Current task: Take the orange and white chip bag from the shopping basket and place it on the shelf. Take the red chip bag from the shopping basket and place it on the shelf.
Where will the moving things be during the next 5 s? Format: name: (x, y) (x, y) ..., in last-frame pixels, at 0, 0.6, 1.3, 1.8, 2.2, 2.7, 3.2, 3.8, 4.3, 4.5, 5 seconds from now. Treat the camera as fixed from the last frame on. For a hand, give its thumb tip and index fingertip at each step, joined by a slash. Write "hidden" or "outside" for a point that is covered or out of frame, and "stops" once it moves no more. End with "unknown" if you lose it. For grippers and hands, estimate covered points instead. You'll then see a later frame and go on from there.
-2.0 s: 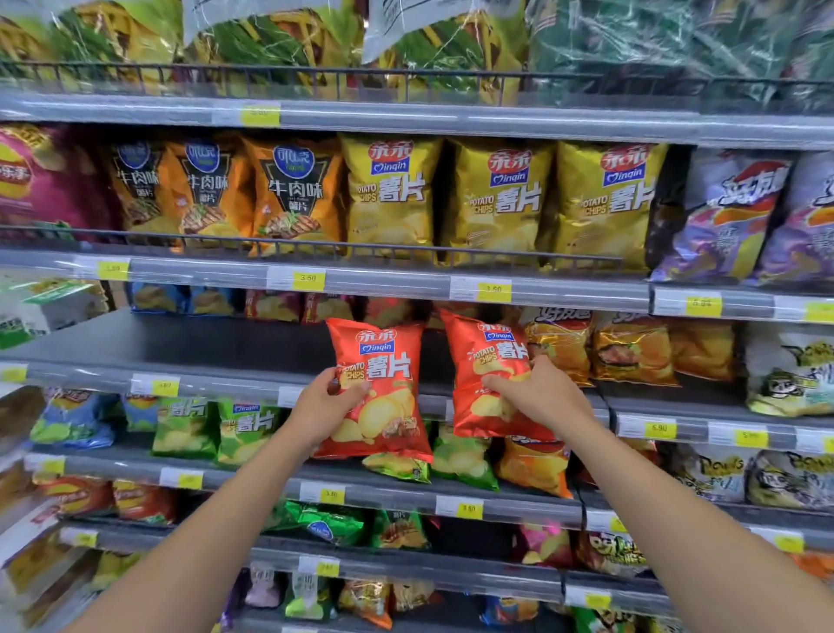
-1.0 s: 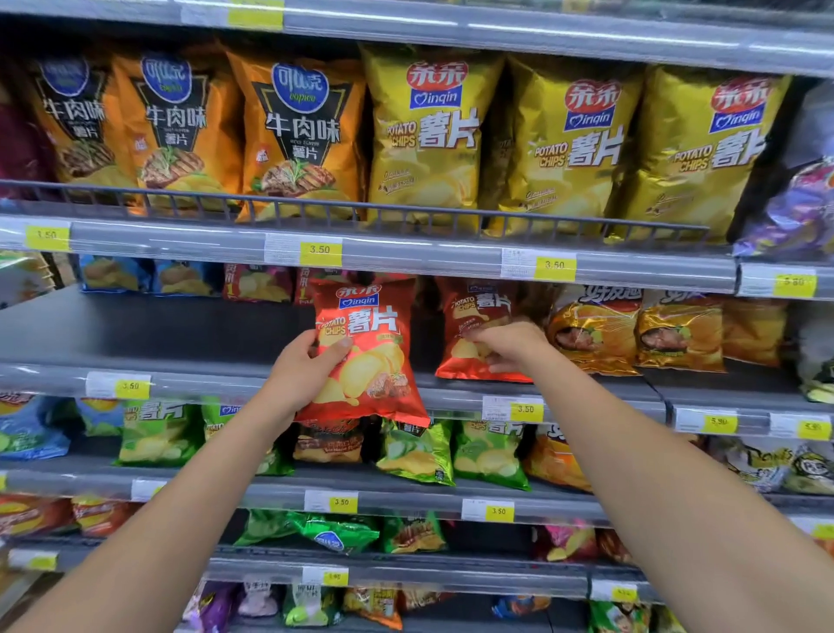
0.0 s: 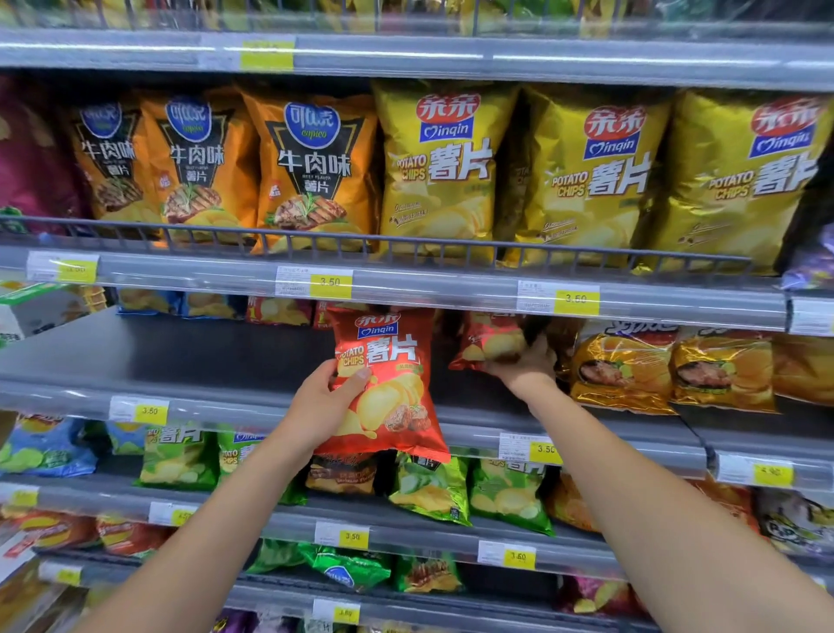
red Qinqin potato chip bag: (384, 381) (478, 388) (502, 361) (496, 357) (495, 349) (492, 349) (499, 352) (499, 352) hidden hidden hidden
left hand: (366, 363)/(362, 363) (462, 363)/(455, 367) (472, 372)/(464, 344) (475, 378)/(453, 352) (473, 368)/(462, 351) (474, 373)/(455, 351) (483, 414)/(464, 371) outside unknown
right hand: (479, 361)/(543, 334) (502, 408)/(520, 380) (521, 371)/(540, 365) (515, 374)/(535, 365) (511, 369)/(531, 359) (518, 376)/(535, 363) (572, 431)/(602, 396) outside unknown

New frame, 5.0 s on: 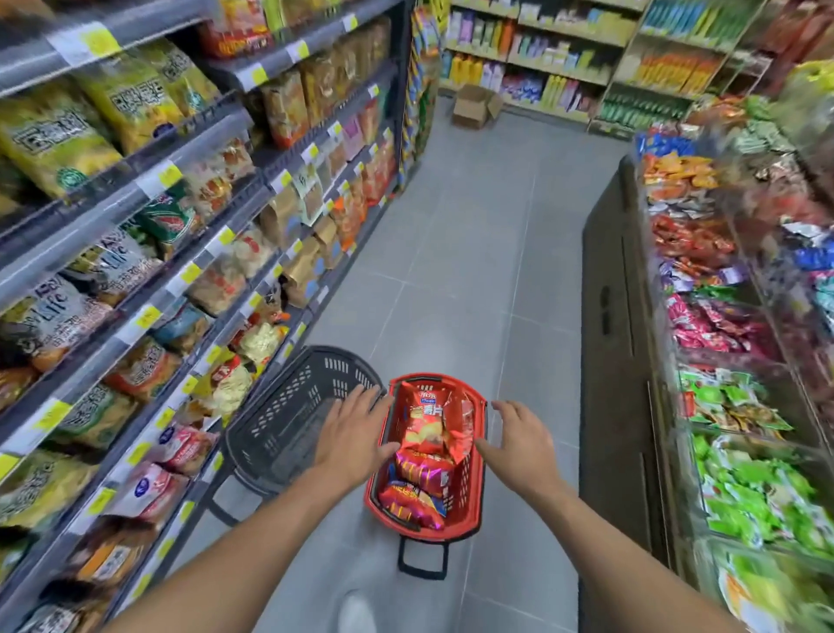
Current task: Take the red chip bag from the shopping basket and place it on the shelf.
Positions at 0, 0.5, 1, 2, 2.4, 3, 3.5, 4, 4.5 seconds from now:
red Qinqin potato chip bag: (425, 418) (425, 418) (425, 418) (421, 407) (375, 382) (363, 386) (368, 358) (359, 322) (324, 309)
red Qinqin potato chip bag: (459, 423) (459, 423) (459, 423) (459, 423) (460, 418) (463, 417) (465, 384) (453, 331) (429, 284)
left hand: (401, 438)/(389, 387) (428, 408)/(407, 379) (430, 410)/(411, 403) (425, 414)/(416, 404) (384, 389)/(366, 377) (372, 391)/(351, 381) (378, 360)/(356, 351) (365, 329)/(345, 314) (343, 313)/(309, 301)
right hand: (473, 436)/(493, 408) (490, 400)/(506, 385) (479, 413)/(494, 402) (467, 447)/(480, 433) (446, 433)/(467, 432) (450, 414)/(471, 421) (458, 384)/(469, 384) (454, 324)/(453, 324) (448, 271)/(443, 265)

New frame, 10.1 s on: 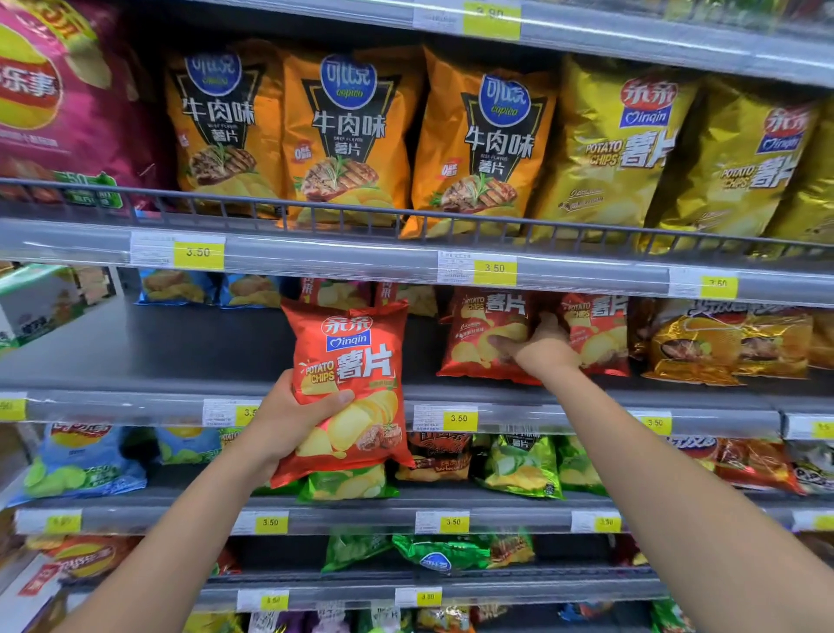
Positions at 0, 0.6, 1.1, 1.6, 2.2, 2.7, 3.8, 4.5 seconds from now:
red Qinqin potato chip bag: (345, 389) (345, 389) (344, 391) (345, 389) (347, 390) (403, 381) (499, 339) (496, 327)
red Qinqin potato chip bag: (490, 334) (471, 324) (480, 325) (484, 320) (484, 319) (489, 318) hidden hidden
left hand: (355, 394)/(329, 370) (358, 395)/(330, 372) (353, 396)/(331, 373) (352, 394)/(332, 372) (357, 392)/(333, 371) (410, 384)/(392, 364) (474, 372)/(473, 369) (466, 359)/(473, 356)
right hand: (489, 338)/(539, 319) (477, 348)/(474, 327) (482, 363)/(484, 370) (464, 352)/(479, 358) (471, 358)/(476, 351) (482, 367)/(481, 358) (523, 371)/(528, 365) (500, 364)/(504, 372)

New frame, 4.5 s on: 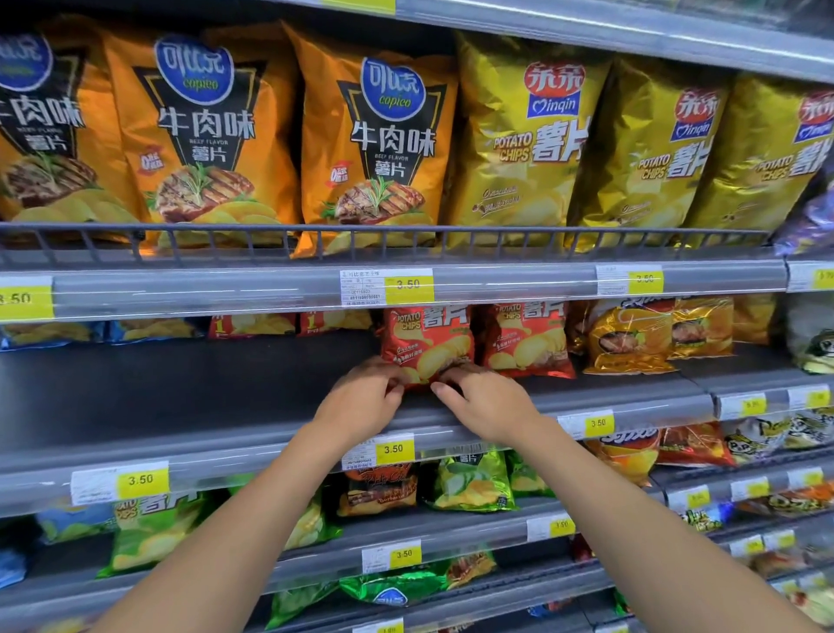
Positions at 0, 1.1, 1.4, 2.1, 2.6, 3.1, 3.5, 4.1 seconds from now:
left hand: (398, 381)/(407, 374) (546, 526)/(541, 467) outside outside outside outside outside outside
right hand: (435, 383)/(442, 388) (630, 560)/(642, 501) outside unknown

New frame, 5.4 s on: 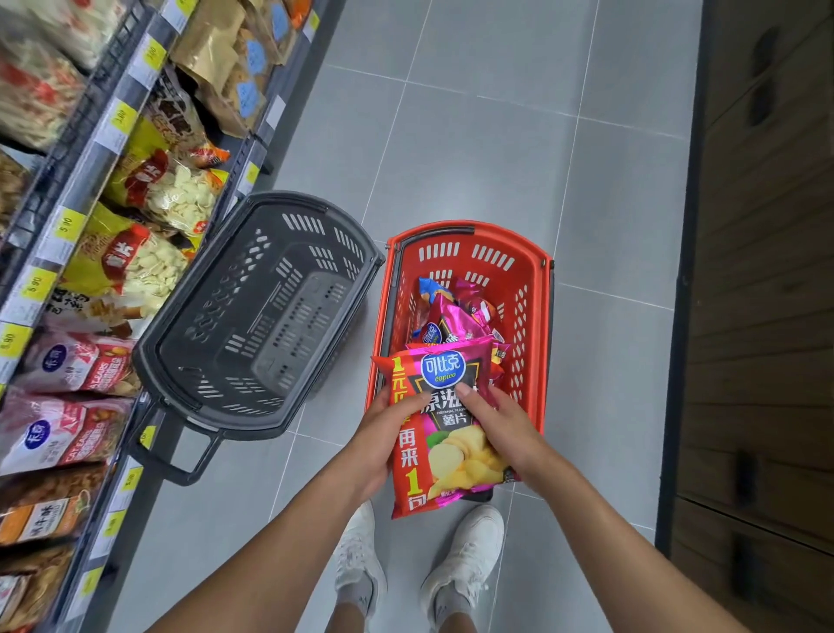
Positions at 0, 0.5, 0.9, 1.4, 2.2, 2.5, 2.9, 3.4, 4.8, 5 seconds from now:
pink Copico chip bag: (440, 424) (435, 419) (426, 419) (360, 419) (345, 414) (348, 376) (259, 318) outside hidden hidden
pink Copico chip bag: (461, 325) (461, 325) (461, 325) (453, 353) (450, 350) (442, 328) (419, 268) (438, 166) hidden hidden
left hand: (435, 394)/(428, 385) (439, 387)/(426, 382) (426, 392)/(413, 382) (362, 393)/(340, 387) (344, 386)/(317, 384) (345, 347)/(318, 343) (203, 271)/(170, 247) unknown
right hand: (453, 386)/(454, 391) (453, 382)/(450, 383) (444, 379)/(444, 386) (466, 394)/(473, 367) (448, 371)/(461, 364) (437, 352)/(455, 330) (496, 127)/(417, 174) unknown

